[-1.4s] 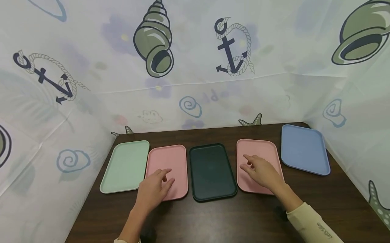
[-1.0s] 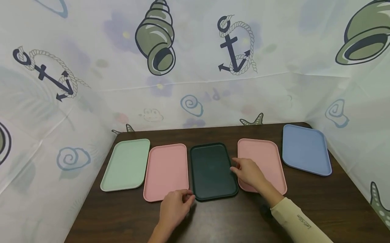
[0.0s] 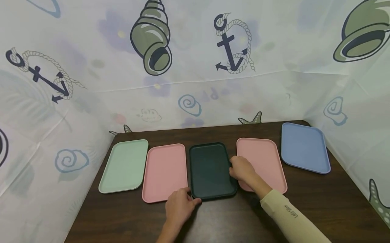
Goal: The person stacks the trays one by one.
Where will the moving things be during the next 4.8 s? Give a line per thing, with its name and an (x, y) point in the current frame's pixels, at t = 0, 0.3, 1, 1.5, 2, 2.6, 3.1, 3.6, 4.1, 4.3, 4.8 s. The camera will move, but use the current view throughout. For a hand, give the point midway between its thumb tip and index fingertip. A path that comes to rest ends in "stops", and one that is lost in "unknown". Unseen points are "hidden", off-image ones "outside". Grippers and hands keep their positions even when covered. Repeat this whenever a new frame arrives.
dark green tray: (213, 171) (213, 167) (213, 159) stops
left hand: (192, 198) (192, 191) (191, 183) (190, 182) (190, 181) (209, 184) (229, 190) (237, 187) (239, 187) (238, 189) (236, 186)
right hand: (226, 168) (226, 161) (225, 153) (223, 153) (223, 154) (250, 159) (284, 175) (279, 181) (279, 183) (278, 184) (278, 187)

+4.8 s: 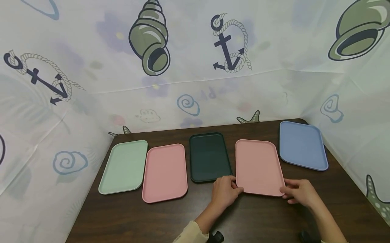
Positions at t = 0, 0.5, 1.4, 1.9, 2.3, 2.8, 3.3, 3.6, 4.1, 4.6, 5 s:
pink tray: (259, 167) (261, 166) (237, 167) (221, 165) (213, 163) (212, 161) (210, 159) stops
left hand: (235, 185) (236, 184) (213, 187) (197, 186) (190, 184) (190, 182) (190, 182) (189, 180) (188, 180) (189, 178) (188, 176)
right hand: (277, 185) (279, 185) (255, 183) (237, 180) (230, 177) (228, 173) (226, 170) stops

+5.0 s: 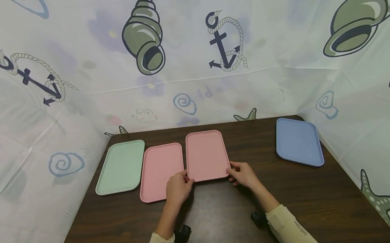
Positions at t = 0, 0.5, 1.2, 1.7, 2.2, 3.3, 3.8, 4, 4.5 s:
left hand: (186, 175) (186, 175) (186, 176) (183, 176) (160, 189) (134, 196) (137, 195) stops
right hand: (223, 166) (223, 166) (222, 166) (224, 164) (211, 178) (181, 189) stops

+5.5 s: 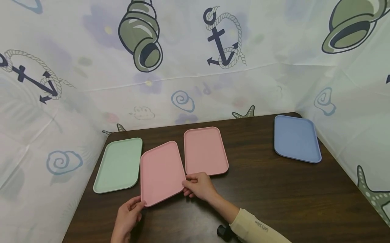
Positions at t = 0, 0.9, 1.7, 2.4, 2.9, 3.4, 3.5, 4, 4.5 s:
pink tray: (163, 173) (172, 165) (191, 157) (202, 153) (205, 152) stops
left hand: (140, 199) (150, 190) (168, 179) (179, 174) (182, 171) stops
right hand: (178, 179) (190, 175) (209, 169) (219, 167) stops

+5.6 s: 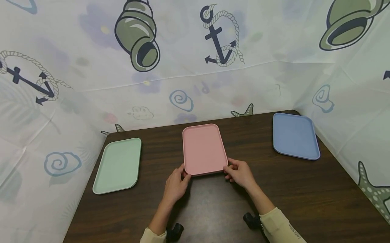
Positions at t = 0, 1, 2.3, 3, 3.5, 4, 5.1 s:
left hand: (183, 169) (184, 176) (222, 180) (248, 172) (255, 158) (266, 156) (272, 150)
right hand: (220, 163) (222, 164) (278, 163) (296, 159) (309, 157) (315, 155) (313, 152)

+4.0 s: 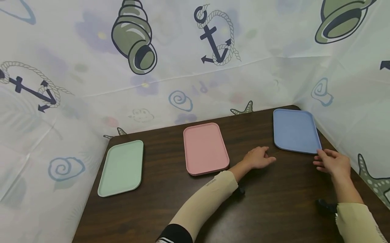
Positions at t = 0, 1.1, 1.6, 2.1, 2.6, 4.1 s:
left hand: (267, 152) (272, 147) (273, 146) (273, 147) (272, 145) (268, 145)

